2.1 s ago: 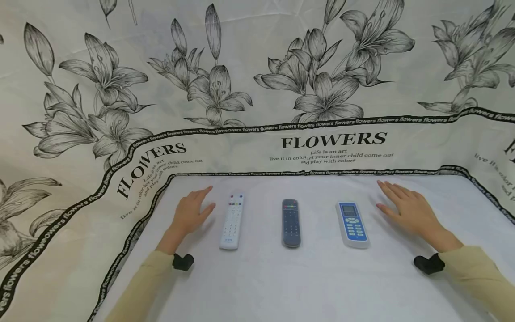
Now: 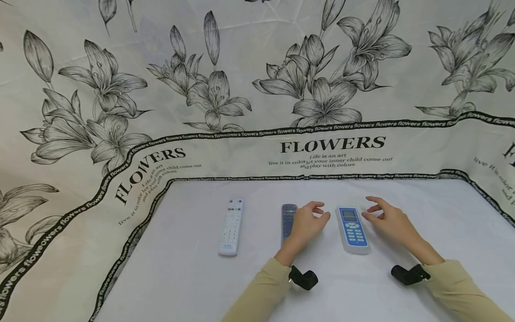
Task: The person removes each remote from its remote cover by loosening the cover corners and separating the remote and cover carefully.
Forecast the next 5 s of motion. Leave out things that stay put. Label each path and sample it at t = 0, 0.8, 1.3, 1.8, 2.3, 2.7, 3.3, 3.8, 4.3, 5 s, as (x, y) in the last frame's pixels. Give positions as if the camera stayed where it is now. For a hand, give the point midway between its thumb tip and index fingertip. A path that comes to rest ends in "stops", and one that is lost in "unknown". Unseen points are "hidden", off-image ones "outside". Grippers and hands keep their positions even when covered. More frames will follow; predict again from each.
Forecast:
blue and white remote: (352, 229) (352, 229) (353, 228) (352, 227) (352, 229) (352, 229) (351, 228) (350, 226) (353, 222) (352, 214)
translucent silicone remote cover: (352, 230) (352, 230) (353, 229) (352, 228) (352, 229) (352, 230) (351, 229) (350, 227) (353, 223) (352, 215)
left hand: (334, 208) (345, 215) (348, 216) (349, 217) (350, 218) (350, 219) (349, 220) (345, 221) (349, 216) (348, 213)
right hand: (371, 205) (366, 212) (365, 213) (364, 214) (361, 215) (362, 216) (362, 217) (363, 216) (365, 215) (366, 212)

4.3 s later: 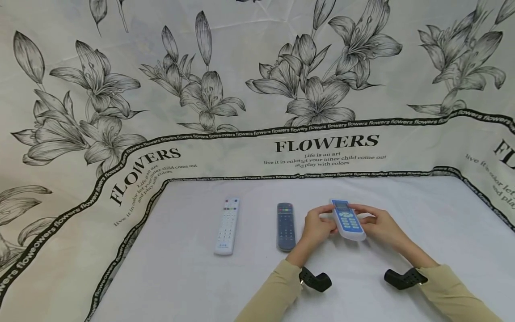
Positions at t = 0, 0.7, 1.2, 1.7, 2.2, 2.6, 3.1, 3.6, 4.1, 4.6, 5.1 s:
blue and white remote: (348, 220) (346, 213) (345, 207) (343, 204) (344, 208) (345, 213) (348, 217) (346, 221) (346, 225) stops
translucent silicone remote cover: (348, 221) (346, 213) (345, 207) (343, 204) (344, 208) (345, 213) (348, 217) (346, 221) (346, 225) stops
left hand: (343, 215) (342, 211) (343, 205) (342, 202) (343, 203) (343, 205) (345, 210) (343, 215) (342, 219) stops
right hand: (359, 213) (360, 210) (358, 206) (356, 203) (359, 203) (362, 205) (363, 208) (361, 212) (359, 214) (358, 218) (358, 219)

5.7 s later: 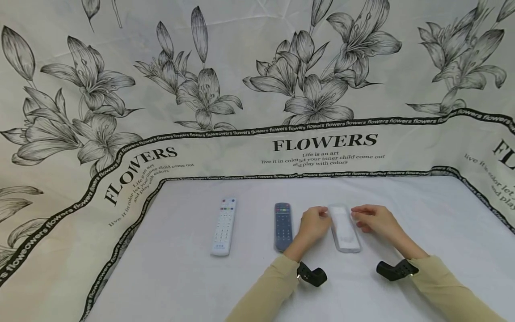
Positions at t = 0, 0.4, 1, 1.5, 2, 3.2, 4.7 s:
left hand: (334, 212) (334, 205) (336, 207) (339, 205) (340, 202) (341, 197) (344, 199)
right hand: (359, 212) (356, 206) (354, 205) (352, 203) (354, 200) (359, 195) (364, 199)

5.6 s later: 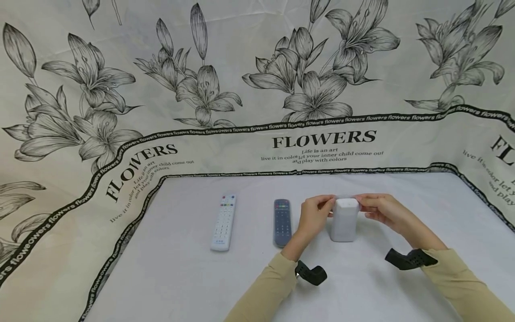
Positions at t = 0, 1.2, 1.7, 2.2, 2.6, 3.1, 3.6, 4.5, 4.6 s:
left hand: (342, 197) (342, 208) (340, 211) (340, 211) (340, 211) (340, 214) (341, 216) (340, 219) (340, 220)
right hand: (359, 198) (364, 205) (362, 207) (363, 208) (362, 211) (361, 212) (362, 215) (361, 221) (361, 221)

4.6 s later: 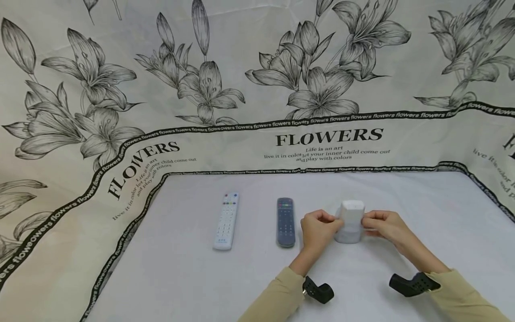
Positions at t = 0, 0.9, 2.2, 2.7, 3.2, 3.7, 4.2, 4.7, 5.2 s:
blue and white remote: (351, 222) (351, 222) (350, 223) (352, 225) (352, 228) (351, 228) (352, 231) (353, 239) (348, 237)
translucent silicone remote cover: (349, 228) (349, 232) (348, 234) (349, 237) (348, 238) (348, 239) (346, 234) (347, 226) (344, 217)
left hand: (344, 221) (343, 226) (342, 230) (344, 228) (344, 230) (343, 233) (344, 232) (344, 230) (342, 219)
right hand: (366, 222) (365, 227) (363, 231) (365, 233) (365, 231) (366, 232) (366, 231) (364, 230) (362, 218)

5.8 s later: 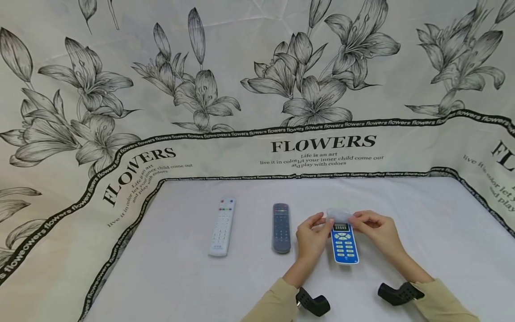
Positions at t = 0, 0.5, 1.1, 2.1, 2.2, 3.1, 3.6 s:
translucent silicone remote cover: (340, 216) (339, 215) (337, 216) (342, 216) (345, 217) (346, 223) (347, 224)
left hand: (336, 217) (338, 217) (338, 223) (343, 230) stops
right hand: (358, 222) (356, 213) (353, 214) (355, 207) (358, 207) (357, 206) (344, 206)

